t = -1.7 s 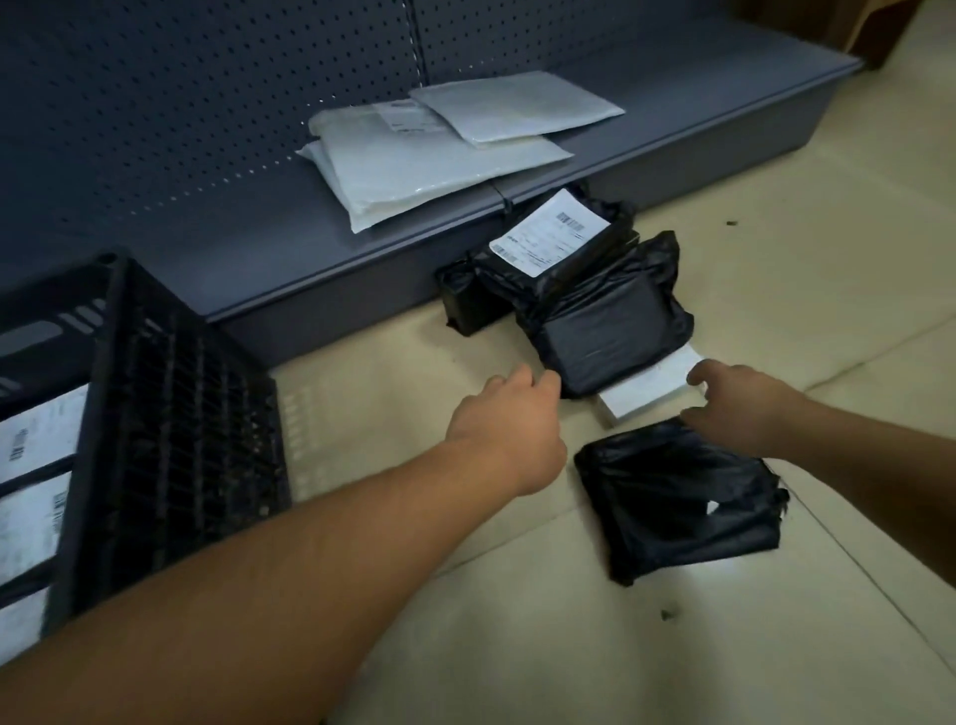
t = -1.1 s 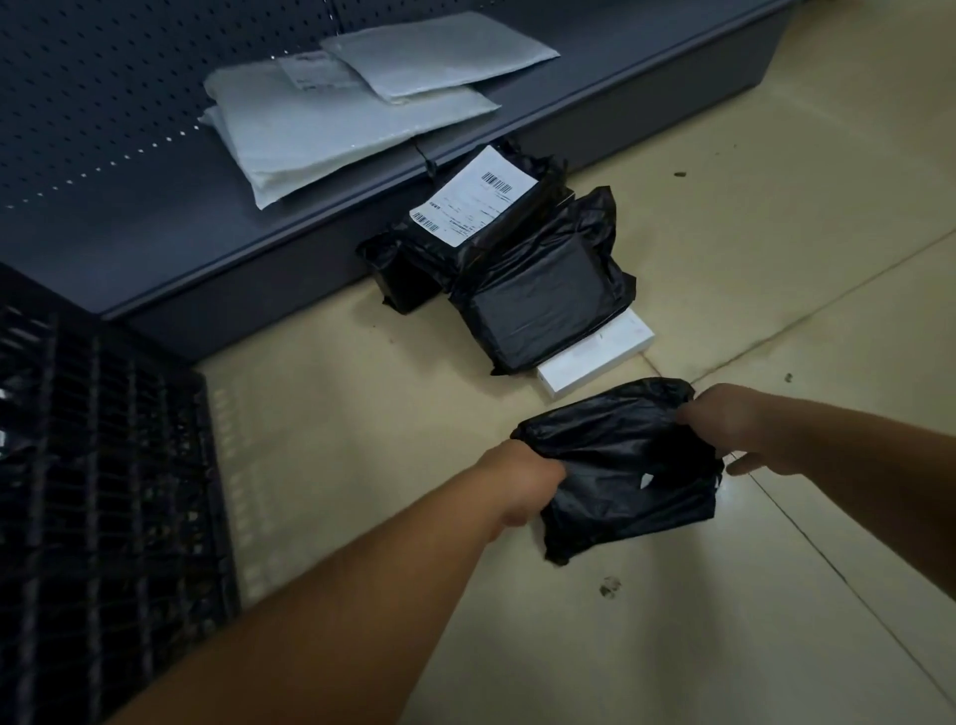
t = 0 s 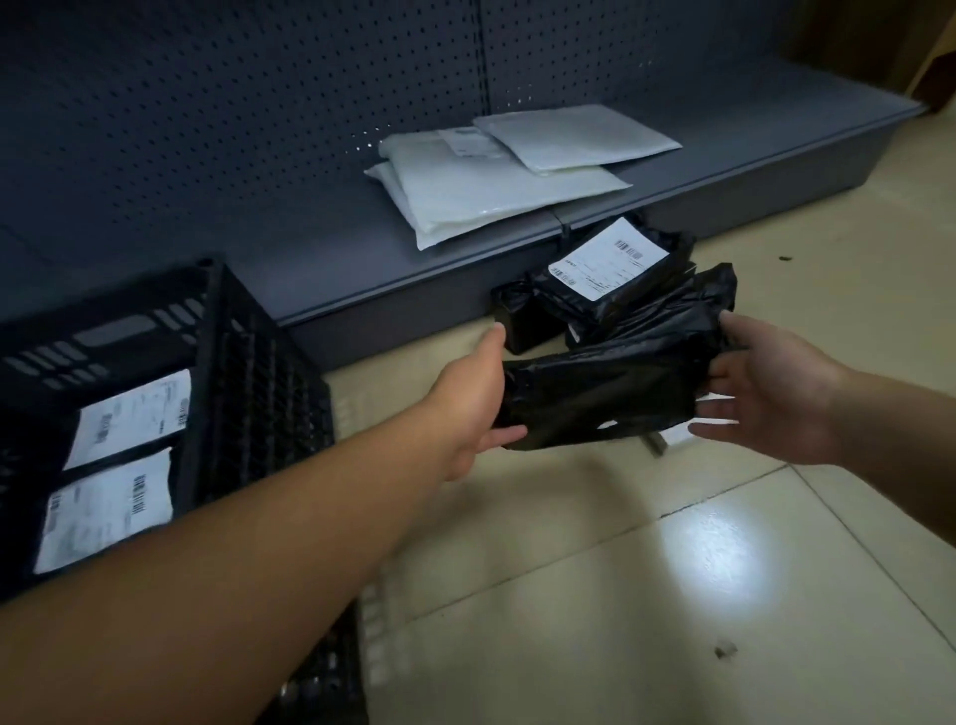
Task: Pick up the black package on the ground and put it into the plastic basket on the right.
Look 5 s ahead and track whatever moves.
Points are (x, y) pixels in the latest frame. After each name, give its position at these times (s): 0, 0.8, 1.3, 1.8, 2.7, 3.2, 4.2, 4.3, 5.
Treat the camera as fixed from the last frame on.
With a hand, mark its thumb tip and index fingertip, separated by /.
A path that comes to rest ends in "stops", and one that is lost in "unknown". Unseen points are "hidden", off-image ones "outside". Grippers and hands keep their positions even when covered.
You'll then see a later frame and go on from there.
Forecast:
black plastic package with white label: (600, 395) (332, 272) (153, 277) (75, 344) (139, 403) (145, 408) (100, 409) stops
left hand: (498, 322)/(511, 358) (218, 282)/(224, 254) (6, 285)/(32, 278) outside (53, 460)/(44, 404) (44, 475)/(67, 399) (120, 332)/(109, 286) (140, 307)/(134, 260) (419, 290)/(416, 251)
right hand: (713, 314)/(668, 368) (391, 245)/(398, 244) (170, 243)/(184, 214) (52, 311)/(71, 311) (118, 391)/(111, 390) (125, 405)/(123, 410) (191, 280)/(183, 238) (238, 270)/(231, 222) (566, 293)/(589, 249)

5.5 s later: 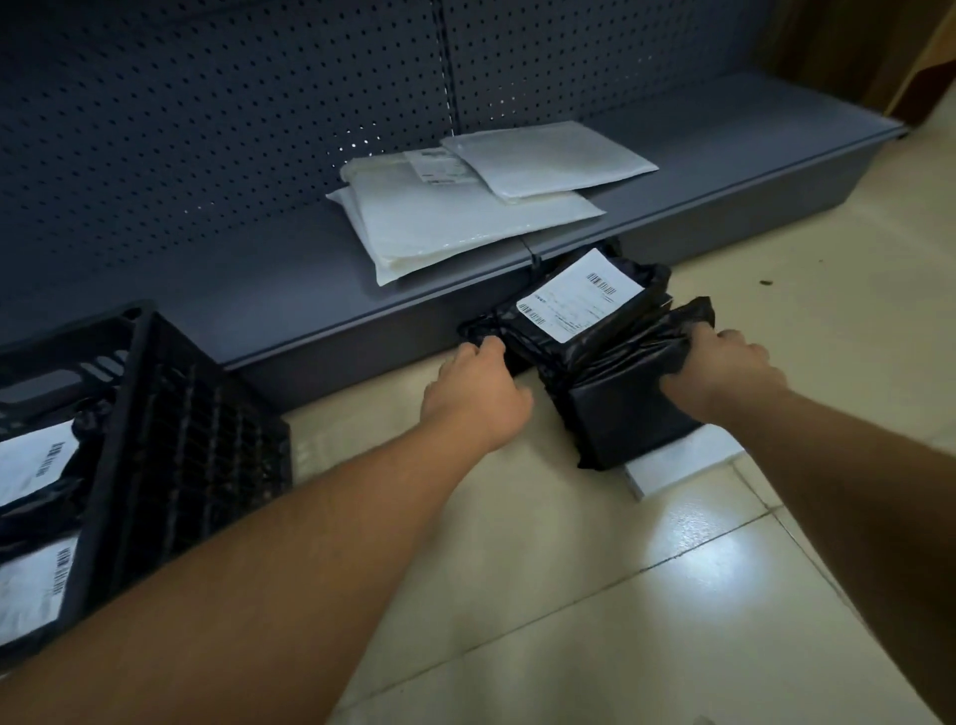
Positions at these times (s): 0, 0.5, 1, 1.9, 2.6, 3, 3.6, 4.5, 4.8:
black plastic package with white label: (583, 302) (582, 303) (573, 301) (456, 278) (188, 295) (20, 363) outside outside outside
left hand: (518, 386)/(499, 352) (565, 343)/(537, 363) (561, 337)/(561, 343) (401, 303)/(402, 291) (92, 348)/(108, 334) outside outside outside outside
right hand: (664, 376)/(693, 334) (642, 306)/(668, 284) (629, 290)/(632, 289) (523, 271)/(517, 288) (264, 273)/(266, 242) (106, 332)/(79, 335) outside (2, 605)/(37, 579) (37, 581)/(62, 560)

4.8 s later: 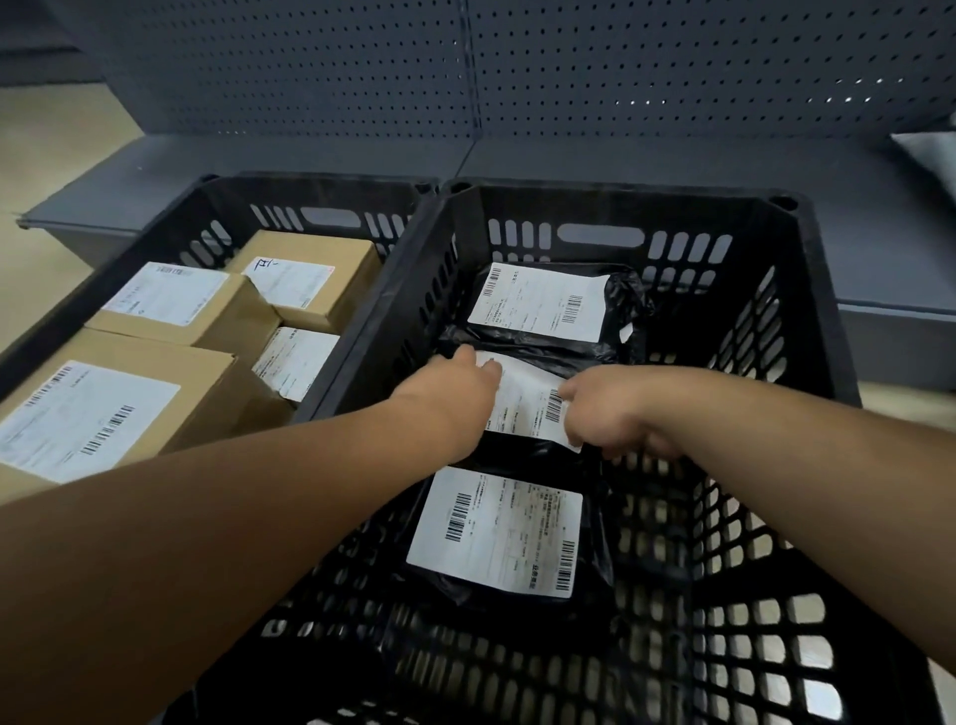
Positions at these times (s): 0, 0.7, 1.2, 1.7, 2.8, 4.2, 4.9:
black plastic package with white label: (523, 407) (546, 410) stops
left hand: (453, 422)/(478, 371) (541, 396)/(536, 369) (799, 273)/(770, 215) outside outside outside outside
right hand: (582, 425)/(568, 409) (665, 344)/(646, 326) outside outside outside outside outside

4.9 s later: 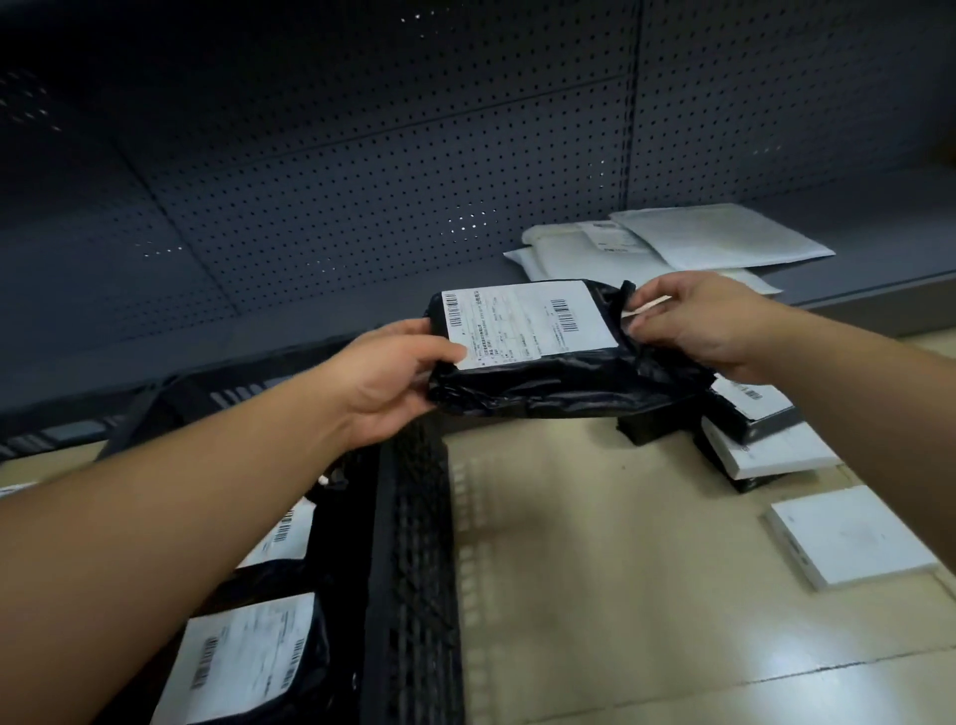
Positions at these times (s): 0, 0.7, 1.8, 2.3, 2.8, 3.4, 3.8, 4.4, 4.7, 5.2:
black plastic package with white label: (553, 347) (322, 406) (246, 648) (245, 646) (247, 654) (235, 657) stops
black plastic package with white label: (654, 426) (654, 426) (654, 426) (654, 426) (654, 426) (654, 426) (654, 426) (654, 426) (654, 426) (665, 398)
left hand: (460, 360)/(473, 336) (219, 430)/(247, 418) (162, 657)/(152, 624) (159, 648)/(165, 602) (229, 623)/(214, 589) (375, 419)/(364, 379) (472, 375)/(464, 336) (570, 370)/(552, 347) (624, 386)/(616, 383) (647, 382)/(639, 387)
right hand: (631, 339)/(626, 321) (395, 372)/(398, 362) (225, 620)/(251, 605) (215, 663)/(205, 638) (212, 602)/(225, 612) (429, 360)/(434, 353) (564, 328)/(585, 341) (735, 326)/(732, 344) (792, 330)/(794, 346) (735, 330)/(753, 350)

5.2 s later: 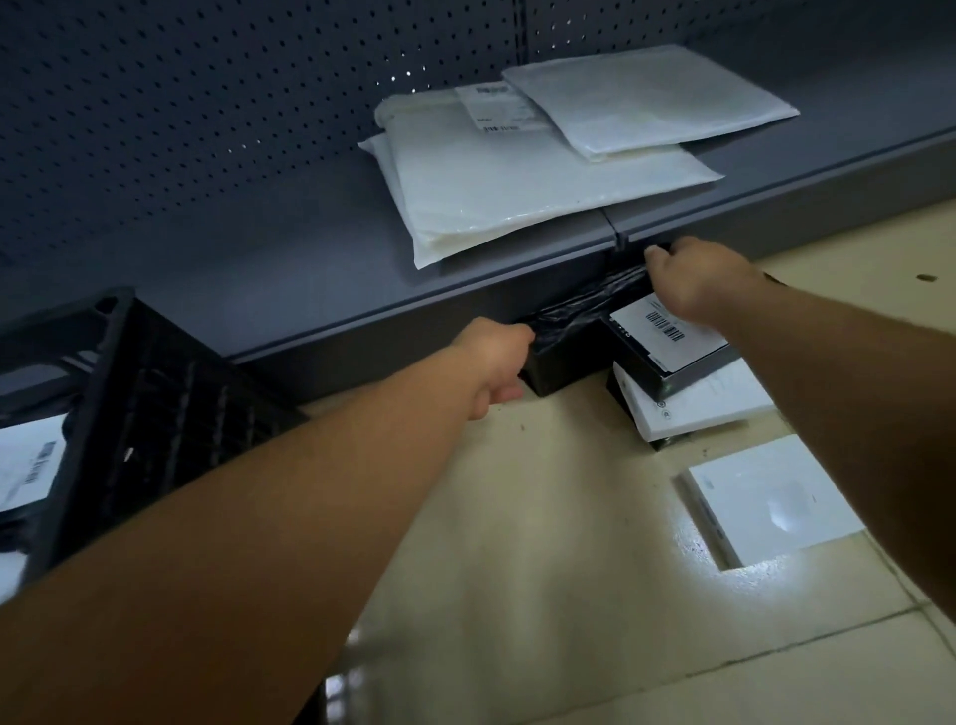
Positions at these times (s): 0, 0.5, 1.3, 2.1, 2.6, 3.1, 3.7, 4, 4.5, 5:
black plastic package with white label: (583, 324) (583, 324) (552, 296) (420, 212) (92, 261) (32, 378) (61, 422) (73, 427) (42, 435) outside
left hand: (529, 331)/(519, 338) (547, 319)/(532, 328) (427, 325)/(427, 328) (105, 280)/(117, 260) outside outside outside outside outside outside
right hand: (652, 243)/(677, 266) (663, 254)/(696, 263) (619, 197)/(645, 238) (440, 156)/(442, 180) outside outside outside outside outside (8, 257)/(37, 251)

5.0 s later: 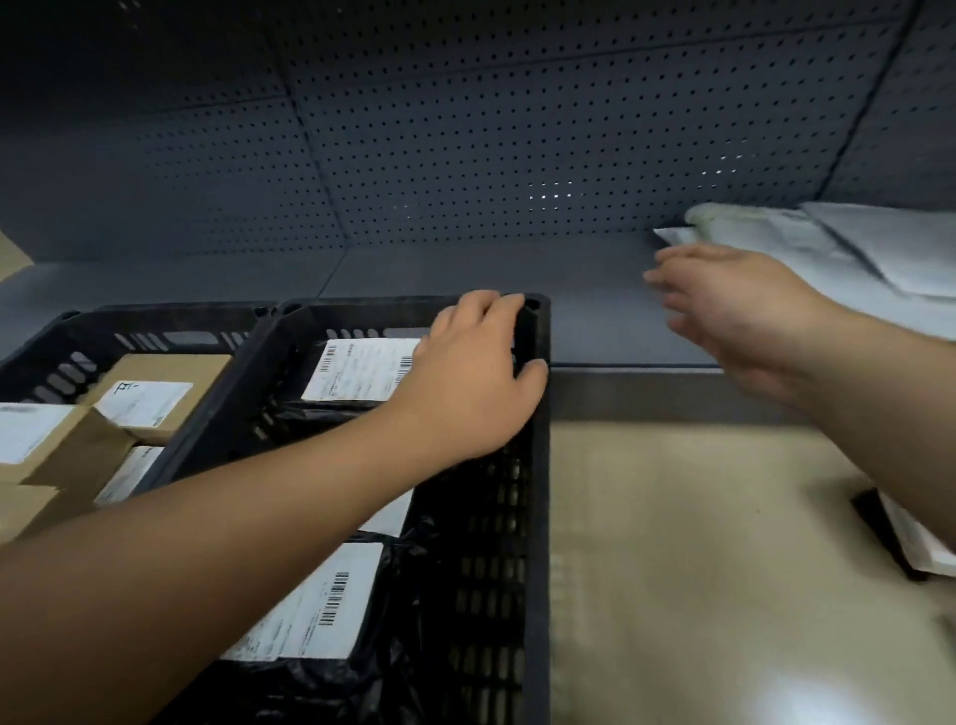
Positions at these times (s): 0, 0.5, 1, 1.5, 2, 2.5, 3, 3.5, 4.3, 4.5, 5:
black box with green stripe and white label: outside outside outside outside outside outside (906, 383) (791, 305) (437, 367) (397, 393) (341, 455)
left hand: (541, 357)/(518, 290) (788, 367)/(751, 305) (935, 456)/(887, 403) outside/(920, 455) outside (925, 458)/(908, 450) (827, 402)/(852, 390) (703, 315)/(708, 286) (338, 365)/(342, 350) (302, 390)/(311, 392) (278, 458)/(257, 409)
right hand: (635, 272)/(637, 272) (878, 329)/(894, 303) outside outside outside outside outside (949, 266)/(917, 291) (563, 329)/(551, 355) (484, 374)/(484, 377) (385, 454)/(371, 436)

